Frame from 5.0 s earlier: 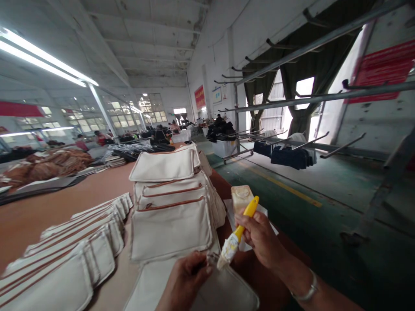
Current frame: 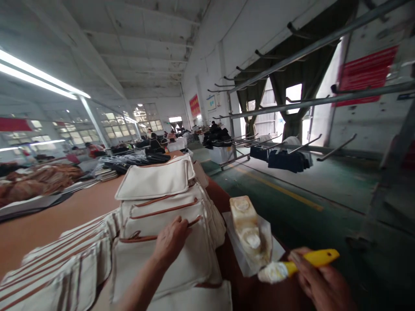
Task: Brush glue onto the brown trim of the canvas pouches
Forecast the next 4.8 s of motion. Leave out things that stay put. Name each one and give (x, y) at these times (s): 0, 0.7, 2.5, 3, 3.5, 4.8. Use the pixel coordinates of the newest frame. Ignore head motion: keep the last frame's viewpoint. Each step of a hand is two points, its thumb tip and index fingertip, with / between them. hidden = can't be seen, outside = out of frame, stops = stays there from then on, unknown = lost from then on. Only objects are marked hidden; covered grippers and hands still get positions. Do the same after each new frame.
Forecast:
yellow-handled glue brush: (297, 265) (264, 235) (256, 271) (270, 261) hidden (273, 266)
canvas pouch with brown trim: (162, 262) (190, 292) hidden outside outside outside
left hand: (189, 229)/(187, 233) (202, 266)/(199, 277) unknown
right hand: (297, 257)/(290, 262) (261, 236)/(258, 238) (249, 246)/(255, 258) (266, 237)/(271, 252) unknown

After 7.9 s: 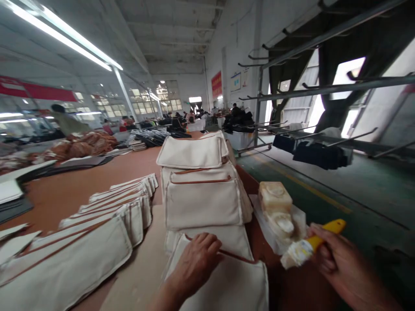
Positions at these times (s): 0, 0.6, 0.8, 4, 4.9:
yellow-handled glue brush: (313, 243) (332, 255) (326, 246) (300, 290) (405, 247)
canvas pouch with brown trim: (217, 281) (212, 274) (223, 274) outside (258, 289)
left hand: (220, 256)/(223, 250) (250, 267)/(251, 260) (255, 263)/(258, 264) outside (261, 267)/(265, 279)
right hand: (315, 229)/(315, 239) (335, 239)/(333, 250) (332, 232)/(331, 246) (297, 263)/(295, 274) (412, 232)/(411, 246)

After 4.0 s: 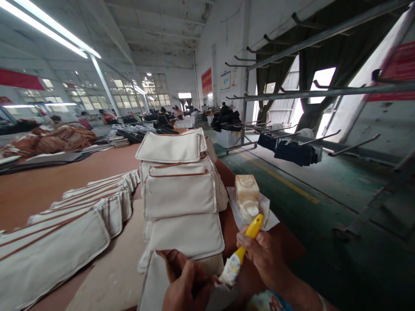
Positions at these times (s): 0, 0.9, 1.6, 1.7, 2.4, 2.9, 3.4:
yellow-handled glue brush: (241, 251) (314, 216) (303, 213) (289, 214) (239, 216) (232, 215) (241, 214)
canvas pouch with brown trim: (182, 285) (214, 256) (177, 256) (178, 254) (183, 263) (183, 268) (182, 275)
left hand: (204, 281)/(200, 283) (212, 237)/(215, 245) (164, 234)/(168, 233) (172, 231)/(176, 230) (192, 237)/(194, 235) (209, 253)/(210, 253) (212, 261)/(209, 268)
right hand: (240, 232)/(241, 242) (319, 205)/(318, 215) (303, 204)/(305, 213) (295, 205)/(294, 213) (242, 206)/(240, 216) (232, 206)/(230, 212) (240, 205)/(238, 213)

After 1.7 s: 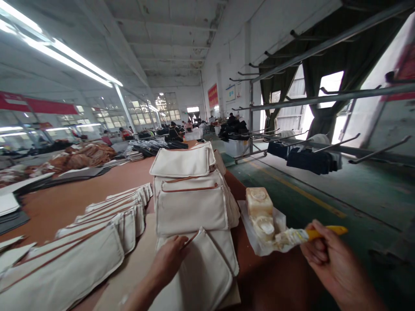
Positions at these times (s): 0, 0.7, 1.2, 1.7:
yellow-handled glue brush: (310, 234) (253, 235) (245, 233) (256, 233)
canvas pouch with brown trim: (191, 275) (197, 285) (197, 293) (197, 300)
left hand: (185, 248)/(188, 248) (205, 256)/(206, 253) (223, 277)/(224, 276) (227, 285)/(224, 294)
right hand: (315, 223)/(315, 233) (255, 224)/(255, 235) (245, 223)/(243, 230) (254, 223)/(252, 231)

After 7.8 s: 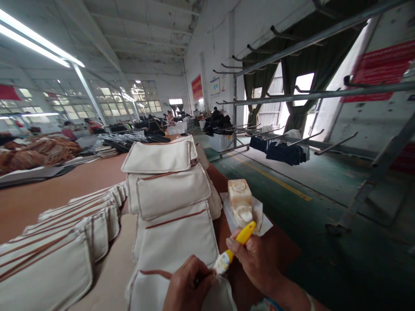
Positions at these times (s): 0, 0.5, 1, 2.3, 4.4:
yellow-handled glue brush: (233, 249) (302, 224) (263, 207) (250, 223) hidden
canvas pouch with brown trim: (178, 294) (206, 252) (208, 259) (227, 273) outside
canvas pouch with brown trim: (178, 242) (178, 242) (178, 242) (178, 242) (174, 251)
left hand: (208, 277)/(204, 284) (170, 189)/(190, 219) (171, 235)/(166, 245) (221, 246)/(226, 244) (139, 226)/(140, 226)
right hand: (231, 236)/(233, 244) (301, 214)/(305, 226) (258, 205)/(257, 209) (248, 214)/(248, 221) unknown

